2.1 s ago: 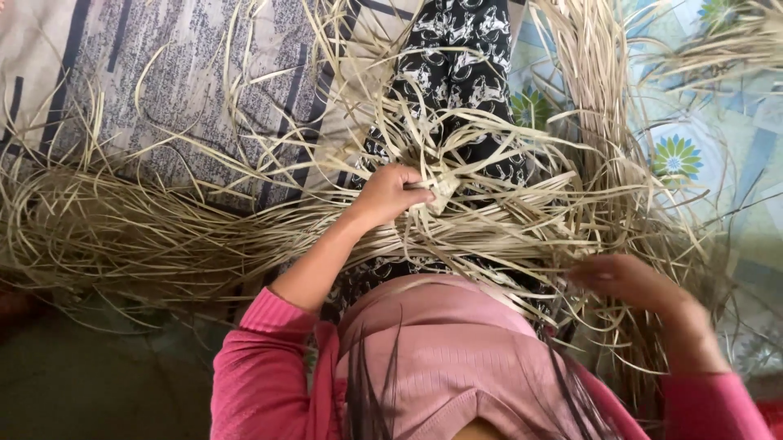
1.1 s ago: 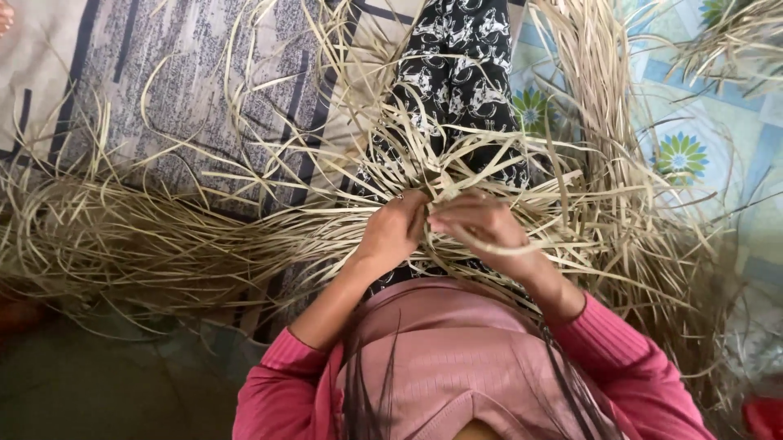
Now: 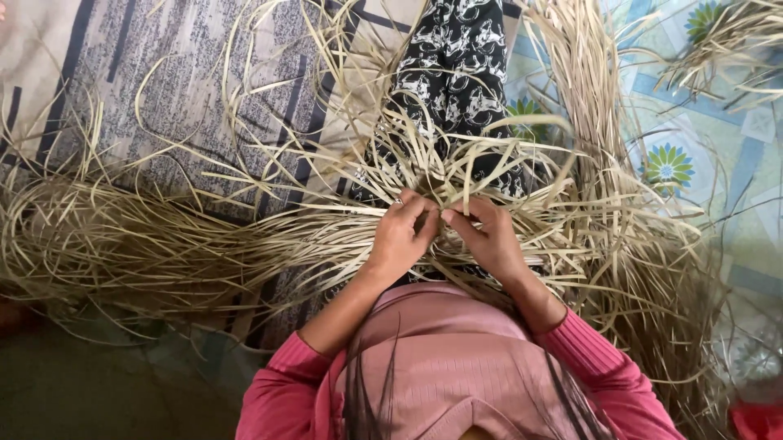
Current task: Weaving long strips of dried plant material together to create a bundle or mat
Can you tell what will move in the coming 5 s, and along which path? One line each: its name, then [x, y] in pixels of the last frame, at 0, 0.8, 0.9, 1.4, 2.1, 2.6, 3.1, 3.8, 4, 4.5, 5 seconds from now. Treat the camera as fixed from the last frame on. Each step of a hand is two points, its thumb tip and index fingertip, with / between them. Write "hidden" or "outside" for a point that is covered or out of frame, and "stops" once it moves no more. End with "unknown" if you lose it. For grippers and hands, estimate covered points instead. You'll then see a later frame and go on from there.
partly woven dried-leaf piece with loose strips: [438, 199] [445, 201] [445, 202] [457, 197] [440, 193] [444, 189] [445, 195] [446, 186] [449, 183] [448, 194] [464, 200]
left hand: [437, 213]/[437, 212] [435, 211]/[434, 220] [434, 209]/[436, 217] [439, 209]/[443, 215] [447, 230]/[439, 229] [441, 215]/[446, 229] [437, 200]/[429, 196] [445, 201]/[437, 188] [439, 196]/[445, 179] [452, 96]/[432, 74] [481, 167]/[469, 101]
right hand: [443, 213]/[443, 216] [441, 162]/[443, 171] [457, 179]/[468, 187] [472, 247]/[483, 246] [452, 212]/[456, 195] [454, 215]/[462, 207] [451, 220]/[457, 224] [449, 205]/[451, 190] [447, 210]/[457, 202] [455, 218]/[459, 208] [479, 209]/[482, 206]

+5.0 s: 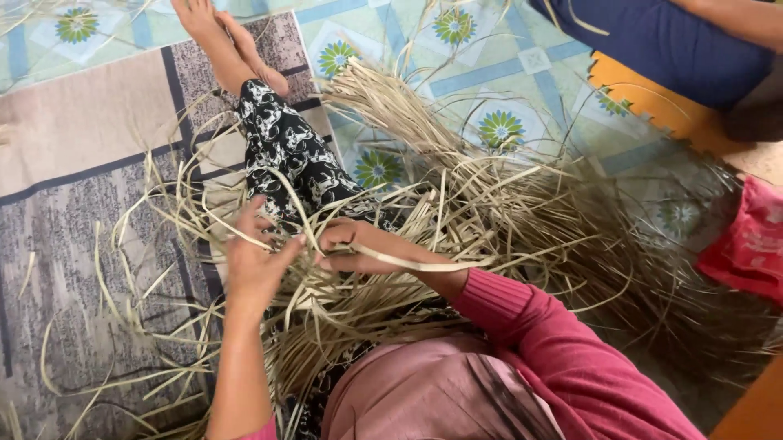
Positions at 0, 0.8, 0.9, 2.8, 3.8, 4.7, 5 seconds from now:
partly woven dried-leaf piece with loose strips: [306, 269] [317, 259] [317, 256] [325, 263] [282, 293] [280, 293] [287, 291]
left hand: [299, 238]/[257, 198] [315, 268]/[315, 233] [311, 257]/[304, 227] outside [279, 310]/[273, 313] [283, 305]/[288, 307] [270, 302]/[281, 311]
right hand: [321, 268]/[325, 262] [329, 269]/[323, 264] [326, 277]/[317, 269] [317, 296]/[321, 265] [446, 203]/[458, 180] [290, 292]/[287, 288] [305, 280]/[298, 275]

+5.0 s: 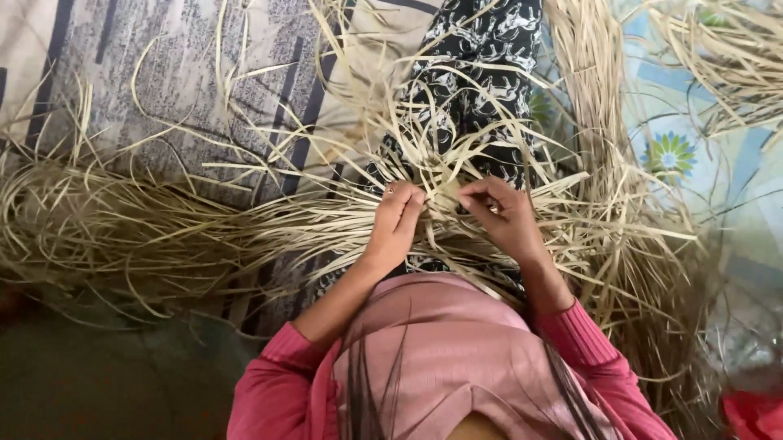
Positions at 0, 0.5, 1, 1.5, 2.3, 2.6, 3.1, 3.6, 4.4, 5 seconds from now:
left hand: [419, 195]/[422, 210] [435, 205]/[436, 216] [437, 208]/[437, 221] [442, 217]/[442, 220] [431, 204]/[430, 221] [436, 203]/[434, 217] [443, 202]/[442, 215] [445, 205]/[451, 214] [443, 201]/[448, 218] [454, 214]/[450, 224]
right hand: [462, 201]/[462, 192] [466, 207]/[462, 201] [451, 242]/[452, 234] [461, 210]/[456, 217] [448, 213]/[447, 210] [450, 228]/[460, 231] [449, 214]/[455, 216] [451, 186]/[449, 181] [446, 236]/[455, 228] [443, 203]/[452, 205]

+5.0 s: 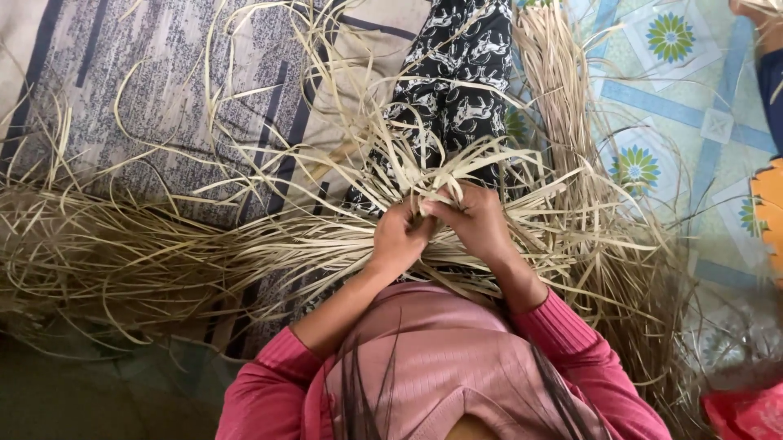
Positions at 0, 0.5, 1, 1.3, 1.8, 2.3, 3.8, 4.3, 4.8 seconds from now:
left hand: [438, 217]/[435, 228] [437, 211]/[434, 231] [430, 206]/[437, 218] [442, 205]/[427, 227] [444, 205]/[431, 209] [424, 95]/[425, 103] [420, 203]/[416, 206] [409, 193]/[412, 197] [422, 212]/[422, 214]
right hand: [427, 207]/[437, 209] [441, 198]/[441, 186] [453, 221]/[461, 219] [487, 212]/[527, 179] [437, 245]/[464, 220] [453, 257]/[464, 233] [422, 231]/[410, 227] [510, 263]/[510, 255] [644, 280]/[661, 299]

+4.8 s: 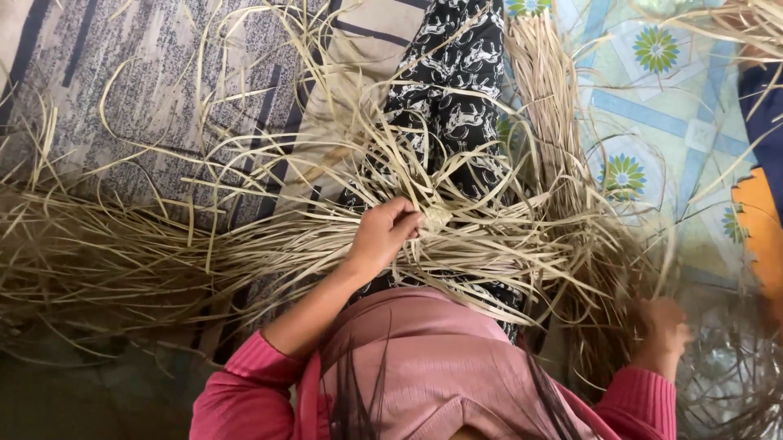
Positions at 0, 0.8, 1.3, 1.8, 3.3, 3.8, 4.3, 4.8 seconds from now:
partly woven dried-leaf piece with loose strips: [432, 219] [433, 187] [451, 147] [432, 177] [432, 170] [433, 185] [432, 184] [429, 194]
left hand: [419, 220]/[420, 223] [419, 174]/[419, 183] [434, 122]/[436, 131] [440, 190]/[414, 213] [441, 172]/[441, 157] outside [272, 243]/[262, 252] [414, 193]/[403, 196]
right hand: [635, 290]/[652, 308] [457, 238]/[466, 210] [481, 211]/[476, 188] [510, 259]/[503, 225] [435, 190]/[446, 176] [436, 196]/[433, 181] [439, 194]/[423, 172] [445, 199]/[436, 171]

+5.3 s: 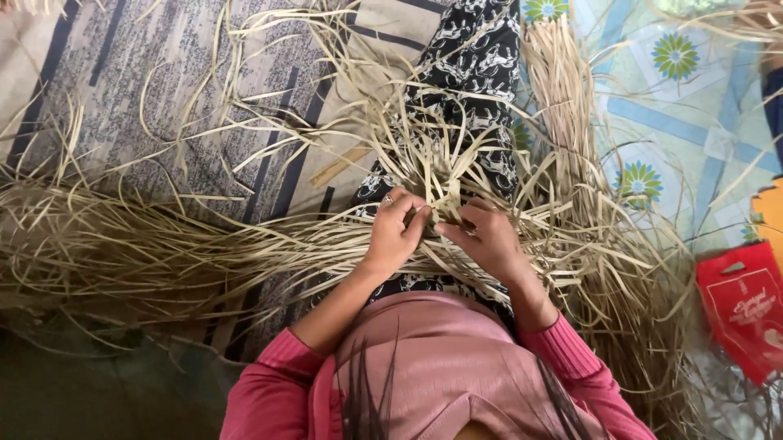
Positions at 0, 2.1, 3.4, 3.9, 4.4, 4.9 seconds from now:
right hand: [437, 229]/[457, 227] [597, 288]/[601, 266] [435, 184]/[430, 181] [425, 191]/[424, 188] [444, 242]/[449, 243] [443, 227]/[458, 227]

